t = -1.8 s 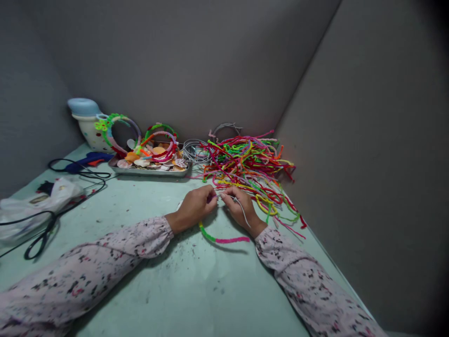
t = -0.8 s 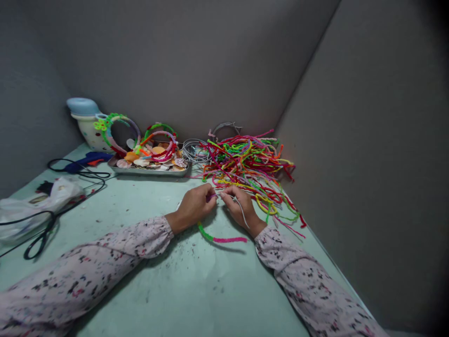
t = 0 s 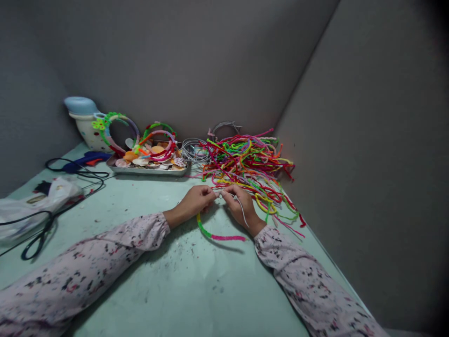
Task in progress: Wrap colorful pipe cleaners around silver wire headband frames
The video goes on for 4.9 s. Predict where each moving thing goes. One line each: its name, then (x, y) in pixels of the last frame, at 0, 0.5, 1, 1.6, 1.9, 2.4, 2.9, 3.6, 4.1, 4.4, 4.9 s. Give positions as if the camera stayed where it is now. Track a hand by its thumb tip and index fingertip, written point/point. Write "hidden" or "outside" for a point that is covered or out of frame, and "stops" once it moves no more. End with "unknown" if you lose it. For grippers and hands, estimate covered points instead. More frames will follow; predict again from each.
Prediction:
left hand: (219, 193)/(214, 201) (218, 192)/(218, 202) (218, 193)/(218, 199) (216, 194)/(218, 196) (218, 193)/(218, 194) (219, 194)/(219, 194) (218, 195)/(217, 194) (219, 195)/(218, 193) (218, 194)/(218, 194) (216, 188)/(216, 196) (220, 192)/(214, 199)

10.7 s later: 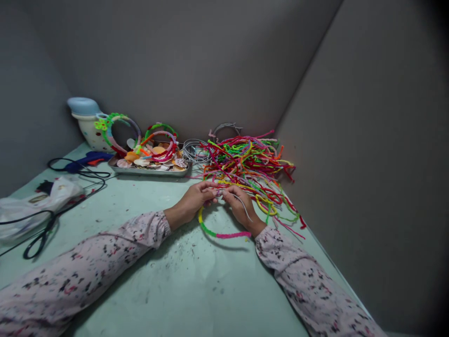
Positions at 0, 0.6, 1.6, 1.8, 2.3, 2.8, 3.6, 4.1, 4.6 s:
left hand: (220, 193)/(220, 187) (220, 195)/(220, 197) (219, 191)/(218, 197) (219, 191)/(218, 200) stops

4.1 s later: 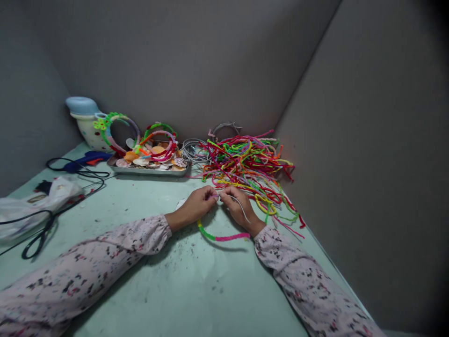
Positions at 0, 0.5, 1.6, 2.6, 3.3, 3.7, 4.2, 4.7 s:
wire headband wrapped in colorful pipe cleaners: (200, 225) (199, 225) (211, 189) (208, 179) (207, 173) (207, 173) (209, 170) (215, 165)
left hand: (219, 198)/(216, 200) (218, 198)/(215, 200) (213, 182)/(214, 192) (202, 172)/(206, 186) (201, 171)/(200, 179) (202, 171)/(201, 180) (201, 170)/(202, 176) (201, 171)/(202, 175)
right hand: (223, 194)/(222, 198) (222, 195)/(221, 198) (238, 182)/(236, 185) (227, 184)/(226, 191) (229, 176)/(226, 188) (225, 181)/(225, 190) (227, 180)/(224, 188) (233, 175)/(229, 184)

